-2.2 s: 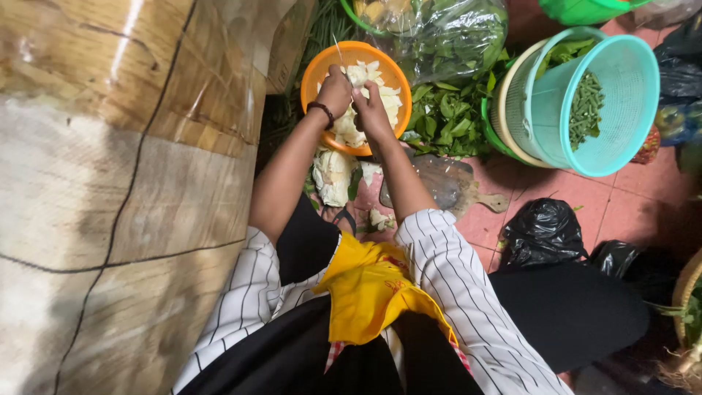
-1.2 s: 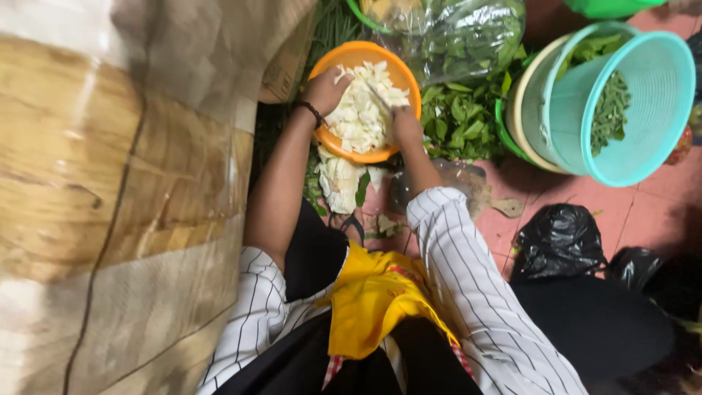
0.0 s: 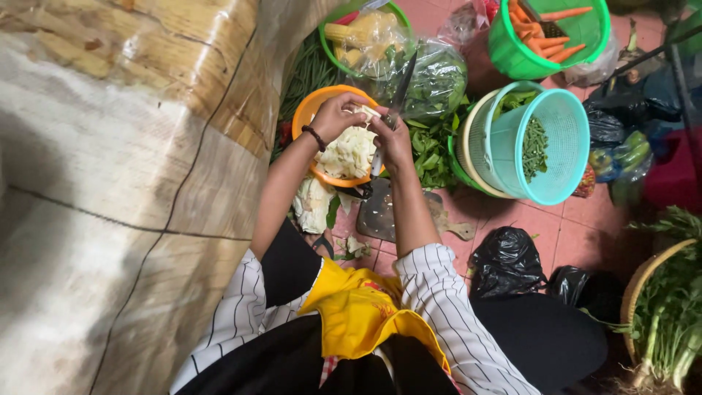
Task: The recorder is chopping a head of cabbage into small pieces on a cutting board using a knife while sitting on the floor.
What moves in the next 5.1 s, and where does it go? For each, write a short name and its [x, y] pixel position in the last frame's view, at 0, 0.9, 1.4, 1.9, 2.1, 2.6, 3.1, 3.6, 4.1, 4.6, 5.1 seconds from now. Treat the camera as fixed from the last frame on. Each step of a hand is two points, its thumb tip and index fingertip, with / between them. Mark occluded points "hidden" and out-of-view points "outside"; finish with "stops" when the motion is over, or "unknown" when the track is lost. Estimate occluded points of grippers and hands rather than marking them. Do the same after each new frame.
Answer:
kitchen knife with white handle: [397, 101] [394, 104] [400, 105] [366, 113] [364, 103] [379, 108] [374, 114] [394, 104] [394, 105] [403, 105] [401, 106]
small piece of cabbage leaves: [366, 112] [365, 111] [367, 118] [364, 109] [367, 106] [381, 115] [362, 119] [370, 113] stops
left hand: [365, 117]/[367, 103] [356, 104]/[361, 106] [361, 110]/[364, 112] [361, 110]/[356, 99] [360, 107]/[353, 100] [371, 120]/[373, 113] [369, 124]/[370, 109] [369, 120]/[367, 110] [368, 116]/[368, 109] stops
right hand: [374, 117]/[377, 109] [373, 116]/[375, 102] [383, 111]/[377, 119] [372, 124]/[381, 102] [369, 124]/[380, 100] [384, 113]/[382, 118] [390, 110]/[369, 130] [371, 115]/[370, 117] [368, 122]/[373, 113] [380, 117]/[378, 115] [373, 120]/[373, 116]

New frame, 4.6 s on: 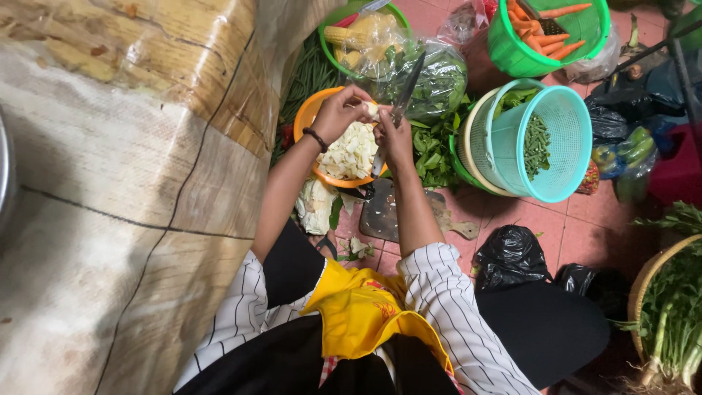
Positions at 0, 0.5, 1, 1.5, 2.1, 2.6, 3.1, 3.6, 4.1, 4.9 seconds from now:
kitchen knife with white handle: [404, 99] [402, 100] [405, 102] [403, 100] [398, 103] [399, 104] [398, 98] [407, 104] [379, 183] [422, 214]
large cabbage chunk: [315, 206] [315, 206] [315, 206] [315, 206] [315, 206] [315, 206] [315, 206] [315, 206] [319, 186] [380, 209]
left hand: [366, 108]/[368, 101] [365, 110]/[367, 103] [368, 113]/[366, 96] [368, 119]/[370, 96] [360, 116]/[366, 100] [361, 110]/[359, 97] [343, 113]/[339, 102] [327, 157]/[317, 156] [346, 185]/[336, 175] [366, 220]/[364, 184]
right hand: [380, 111]/[378, 109] [373, 114]/[374, 110] [374, 116]/[379, 108] [376, 118]/[377, 110] [373, 118]/[372, 114] [372, 118]/[374, 117] [392, 110]/[405, 92] [394, 103]/[404, 89] [380, 206]/[383, 192] [410, 232]/[419, 232]

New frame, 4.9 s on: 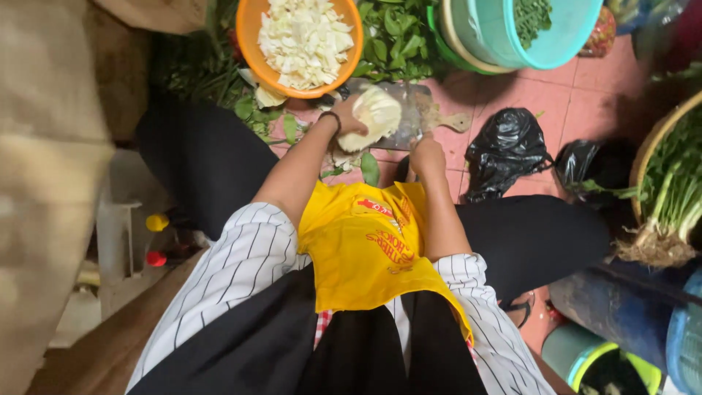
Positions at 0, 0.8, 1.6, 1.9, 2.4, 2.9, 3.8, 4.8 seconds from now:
kitchen knife with white handle: [423, 118] [395, 108] [387, 114] [387, 114] [393, 112] [402, 118] [387, 121] [380, 127]
large cabbage chunk: [371, 118] [401, 87] [404, 80] [405, 83] [409, 80] [384, 112] [389, 93] [394, 88]
left hand: [365, 135]/[359, 94] [378, 126]/[378, 88] [375, 123]/[377, 86] [374, 125]/[376, 87] [380, 117]/[378, 80] [379, 116]/[370, 101] [374, 115]/[370, 92] [377, 115]/[374, 91]
right hand: [412, 141]/[422, 139] [400, 142]/[408, 141] [390, 144]/[392, 146] [390, 135]/[393, 138] [383, 155]/[391, 157] [396, 149]/[408, 147] [383, 148]/[391, 148] [378, 147]/[385, 143]

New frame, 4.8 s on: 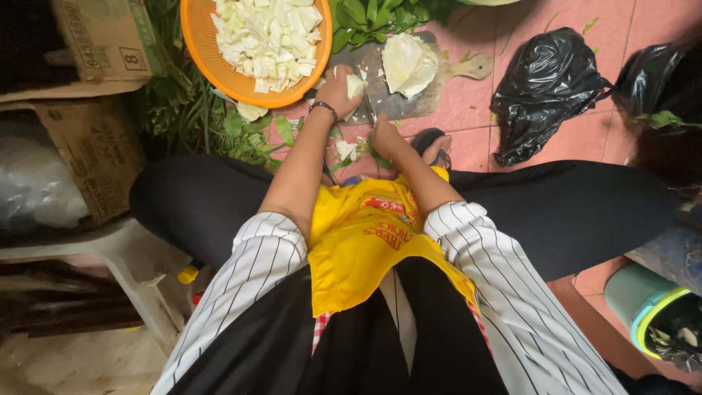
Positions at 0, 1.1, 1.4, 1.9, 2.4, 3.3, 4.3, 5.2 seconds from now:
kitchen knife with white handle: [369, 104] [402, 81] [438, 19] [454, 21] [464, 17] [372, 106] stops
large cabbage chunk: [353, 88] [357, 76] [378, 73] [386, 110] [387, 87] [359, 92] [362, 100] [346, 91]
left hand: [358, 97]/[348, 70] [344, 77]/[354, 37] [350, 83]/[367, 35] [368, 104]/[365, 70] [393, 112]/[336, 38] [366, 96]/[335, 83] [368, 104]/[339, 91] [358, 96]/[335, 87]
right hand: [372, 129]/[380, 121] [400, 108]/[398, 107] [418, 81]/[411, 79] [405, 128]/[418, 82] [410, 98]/[423, 71] [384, 138]/[389, 136] [371, 130]/[380, 125] [372, 142]/[380, 139]

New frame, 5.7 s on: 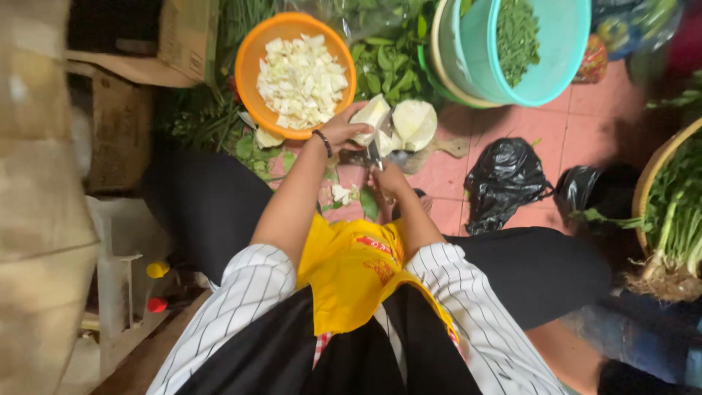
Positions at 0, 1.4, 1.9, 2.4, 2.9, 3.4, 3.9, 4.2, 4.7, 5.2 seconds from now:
kitchen knife with white handle: [374, 154] [319, 39] [302, 32] [314, 30] [315, 31] [318, 36] [319, 35] [324, 30] [315, 38] [319, 37]
large cabbage chunk: [370, 117] [299, 95] [294, 91] [296, 95] [294, 93] [297, 96] [299, 98] [300, 92] stops
left hand: [371, 130]/[369, 105] [307, 120]/[285, 73] [314, 115]/[284, 66] [312, 117]/[284, 69] [302, 113]/[288, 74] [304, 115]/[290, 77] [304, 114]/[290, 79] [303, 117]/[289, 68] [308, 113]/[278, 63] [319, 111]/[274, 68]
right hand: [373, 166]/[372, 169] [308, 81]/[312, 76] [287, 100]/[301, 74] [303, 94]/[310, 74] [301, 90]/[312, 79] [306, 87]/[314, 80] [306, 87]/[314, 82] [314, 80]/[318, 74] [301, 95]/[308, 69] [307, 81]/[314, 73]

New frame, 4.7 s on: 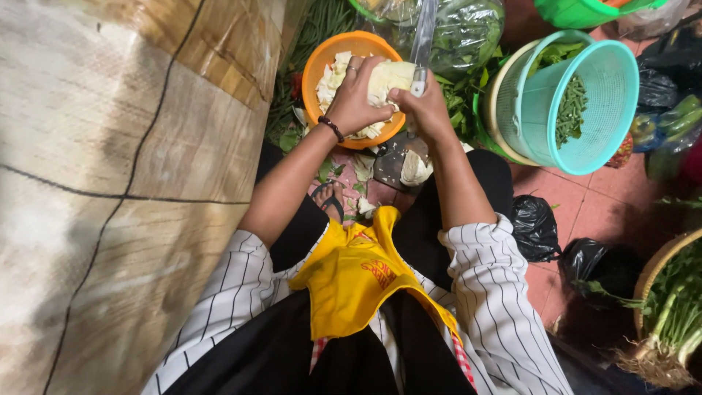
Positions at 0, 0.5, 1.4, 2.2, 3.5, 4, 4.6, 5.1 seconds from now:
kitchen knife with white handle: [423, 44] [421, 45] [428, 34] [414, 99] [358, 87] [371, 97] [371, 81] [360, 82]
large cabbage chunk: [391, 83] [391, 86] [375, 86] [340, 71] [355, 84] [360, 113] [329, 49] [342, 69]
left hand: [390, 109]/[381, 57] [398, 111]/[376, 60] [356, 60]/[374, 60] [340, 69]/[341, 56] [351, 81]/[351, 75] [369, 104]/[366, 95] [333, 53]/[319, 44] [348, 73]/[336, 52]
right hand: [392, 91]/[402, 70] [397, 81]/[400, 75] [393, 69]/[395, 70] [394, 91]/[401, 104] [366, 103]/[365, 83] [372, 97]/[372, 98] [377, 86]/[368, 95] [364, 90]/[363, 75]

